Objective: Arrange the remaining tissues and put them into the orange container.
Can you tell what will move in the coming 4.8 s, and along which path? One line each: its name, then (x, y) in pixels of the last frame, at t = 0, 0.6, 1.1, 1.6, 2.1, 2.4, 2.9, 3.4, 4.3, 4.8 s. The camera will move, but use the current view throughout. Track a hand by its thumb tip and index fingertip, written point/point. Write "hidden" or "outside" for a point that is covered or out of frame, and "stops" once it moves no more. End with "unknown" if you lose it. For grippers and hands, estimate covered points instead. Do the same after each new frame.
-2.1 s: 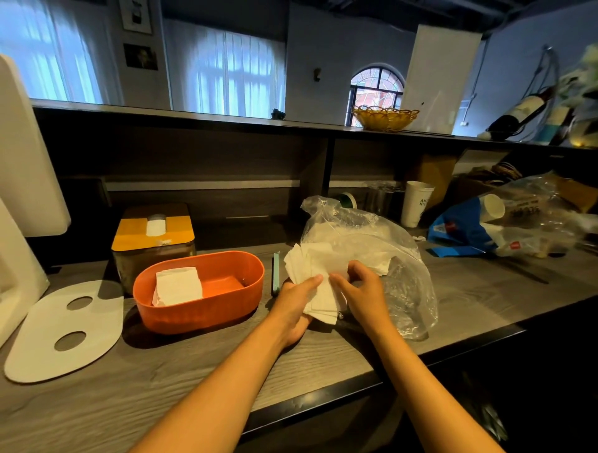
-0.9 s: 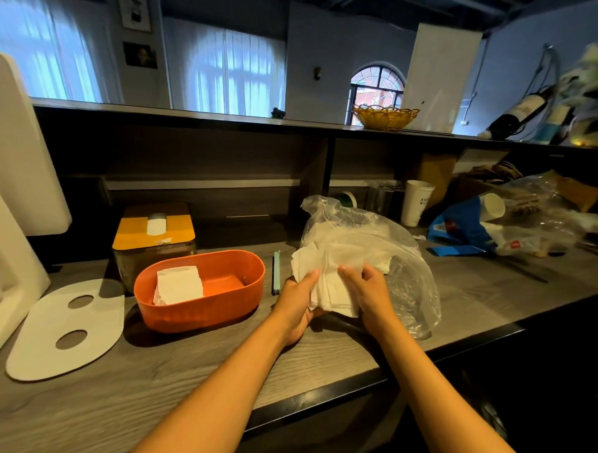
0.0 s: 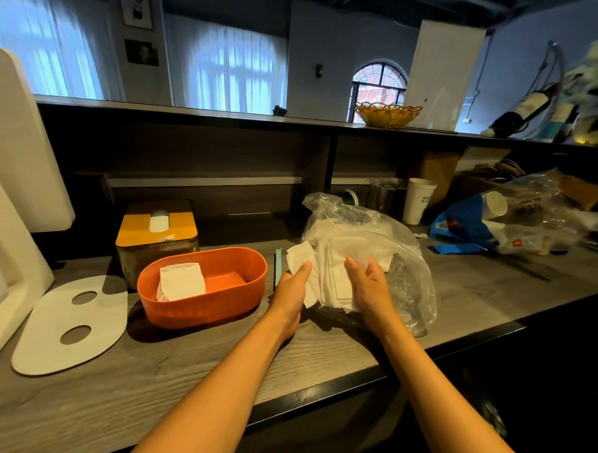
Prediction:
stack of white tissues: (329, 275) (331, 279) (336, 280) (336, 286) (321, 285) (309, 307) (293, 317) (294, 312) (295, 322) (291, 314)
left hand: (310, 265)/(318, 264) (305, 262)/(323, 260) (334, 272)/(346, 270) (339, 288)/(345, 272) (308, 274)/(305, 261) (299, 299)/(296, 279) (278, 308)/(278, 292) (269, 283)/(275, 295) (281, 289)/(288, 306) (269, 285)/(273, 294)
right hand: (347, 259)/(342, 256) (350, 261)/(350, 264) (343, 263)/(338, 250) (336, 271)/(336, 252) (331, 276)/(334, 263) (320, 301)/(319, 287) (301, 307)/(303, 294) (307, 281)/(307, 295) (306, 283)/(298, 311) (307, 294)/(301, 287)

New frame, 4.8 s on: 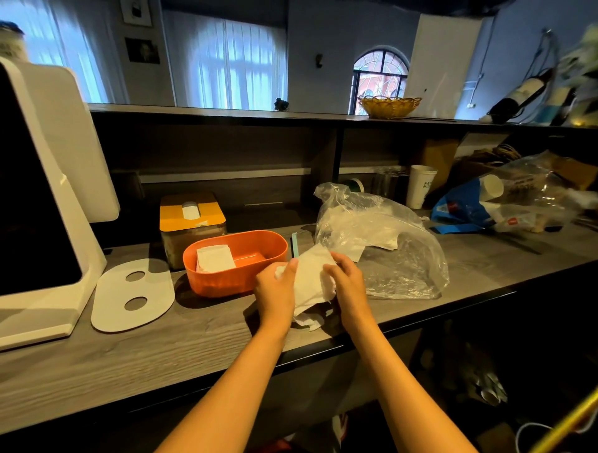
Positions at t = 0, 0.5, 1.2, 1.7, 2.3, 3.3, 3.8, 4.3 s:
stack of white tissues: (311, 282) (319, 283) (298, 265) (306, 267) (317, 275) (314, 284) (329, 295) (343, 274)
left hand: (292, 259)/(296, 266) (324, 274)/(323, 268) (293, 256)/(292, 252) (304, 259)/(301, 256) (315, 279)/(305, 255) (294, 265)/(300, 258) (337, 281)/(329, 257) (344, 269)/(341, 265)
right hand: (324, 265)/(319, 260) (334, 256)/(330, 245) (327, 269)/(318, 272) (310, 266)/(309, 252) (331, 274)/(328, 259) (322, 259)/(320, 284) (335, 251)/(338, 276) (350, 253)/(349, 241)

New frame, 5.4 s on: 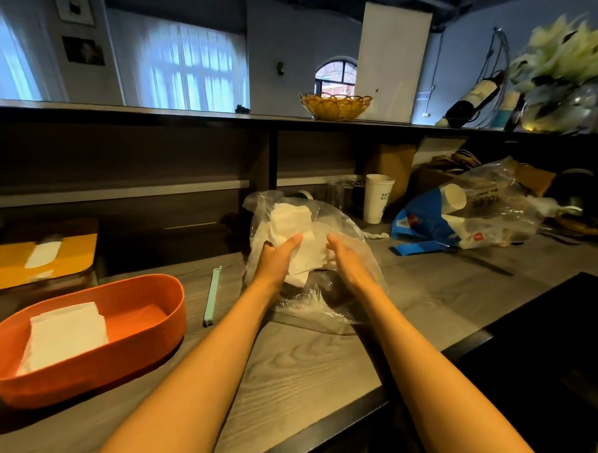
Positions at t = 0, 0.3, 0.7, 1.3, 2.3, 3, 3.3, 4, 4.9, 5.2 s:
stack of white tissues: (293, 238) (283, 246) (281, 244) (260, 239) (234, 262) (227, 309) (241, 308) (221, 301) (214, 300) (221, 298)
loose bunch of white tissues: (322, 248) (322, 248) (318, 263) (306, 266) (313, 255) hidden hidden hidden hidden hidden
left hand: (300, 235)/(301, 233) (290, 241)/(289, 237) (286, 240)/(282, 235) (264, 236)/(263, 234) (242, 263)/(238, 260) (240, 322)/(243, 303) (243, 321)/(245, 300) (222, 288)/(238, 284) (213, 288)/(223, 288) (202, 280)/(224, 280)
right hand: (330, 234)/(327, 237) (318, 248)/(318, 258) (312, 255)/(316, 268) (301, 278)/(301, 269) (321, 235)/(314, 244) (241, 260)/(243, 271) (253, 261)/(262, 266) (247, 267)/(240, 270) (238, 284)/(235, 277) (273, 248)/(277, 233)

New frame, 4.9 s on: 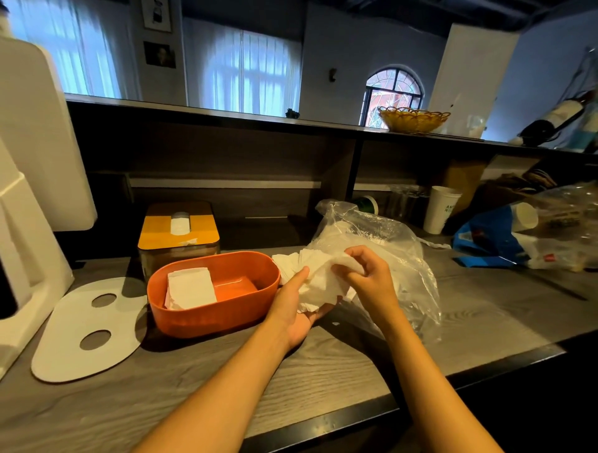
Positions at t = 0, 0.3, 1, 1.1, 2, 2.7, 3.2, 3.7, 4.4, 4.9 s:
left hand: (313, 269)/(315, 271) (304, 261)/(319, 264) (333, 279)/(331, 268) (332, 276)/(332, 267) (328, 275)/(326, 265) (334, 282)/(326, 259) (310, 264)/(317, 256) (307, 261)/(321, 256) (306, 265)/(321, 262) (326, 277)/(328, 268)
right hand: (335, 268)/(337, 261) (373, 241)/(372, 229) (343, 262)/(351, 242) (345, 260)/(348, 244) (378, 246)/(375, 242) (356, 251)/(354, 250) (345, 256)/(343, 255) (323, 265)/(333, 247) (315, 276)/(322, 247) (328, 267)/(328, 252)

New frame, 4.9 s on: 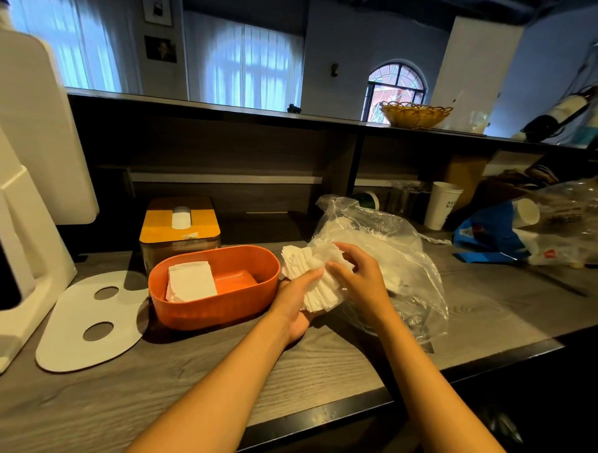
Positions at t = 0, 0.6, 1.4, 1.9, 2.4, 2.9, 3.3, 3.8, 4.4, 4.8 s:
stack of white tissues: (316, 276) (330, 269) (328, 280) (318, 275) (322, 275) (325, 275) (323, 272) (324, 277) (331, 264) (320, 273)
left hand: (326, 271)/(328, 262) (310, 258)/(325, 260) (331, 286)/(331, 271) (324, 276)/(322, 264) (315, 262)/(324, 261) (333, 280)/(329, 261) (322, 262)/(325, 256) (326, 264)/(330, 260) (306, 257)/(320, 255) (331, 273)/(331, 265)
right hand: (329, 262)/(329, 246) (364, 238)/(357, 228) (381, 243)/(386, 235) (344, 256)/(340, 252) (362, 240)/(358, 237) (358, 244)/(355, 236) (348, 250)/(342, 256) (339, 253)/(332, 263) (363, 244)/(352, 249) (333, 250)/(319, 257)

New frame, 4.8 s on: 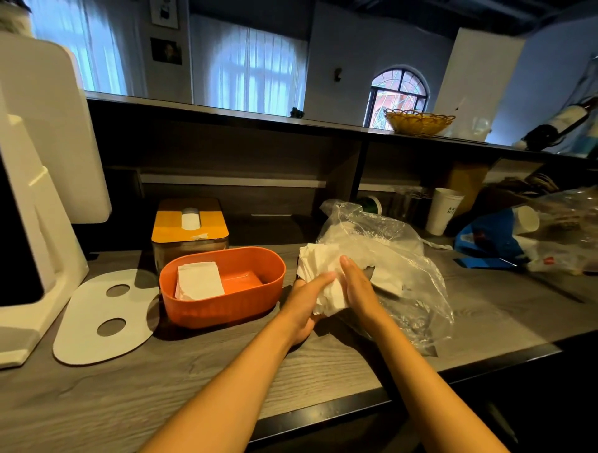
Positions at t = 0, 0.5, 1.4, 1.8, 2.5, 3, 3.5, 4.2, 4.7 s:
stack of white tissues: (325, 276) (336, 298) (254, 332) (254, 346) (257, 346) (260, 351) (253, 354) (252, 309) (243, 246)
left hand: (336, 275)/(335, 267) (335, 278)/(338, 277) (241, 330)/(231, 297) (227, 306)/(229, 309) (235, 302)/(242, 299) (247, 297)/(250, 328) (262, 348)/(267, 327) (249, 287)/(248, 283) (231, 228)/(229, 231)
right hand: (338, 253)/(324, 259) (348, 276)/(347, 269) (269, 312)/(288, 291) (271, 297)/(267, 314) (283, 302)/(273, 298) (280, 301)/(267, 302) (282, 290)/(260, 312) (263, 265)/(263, 270) (250, 232)/(249, 235)

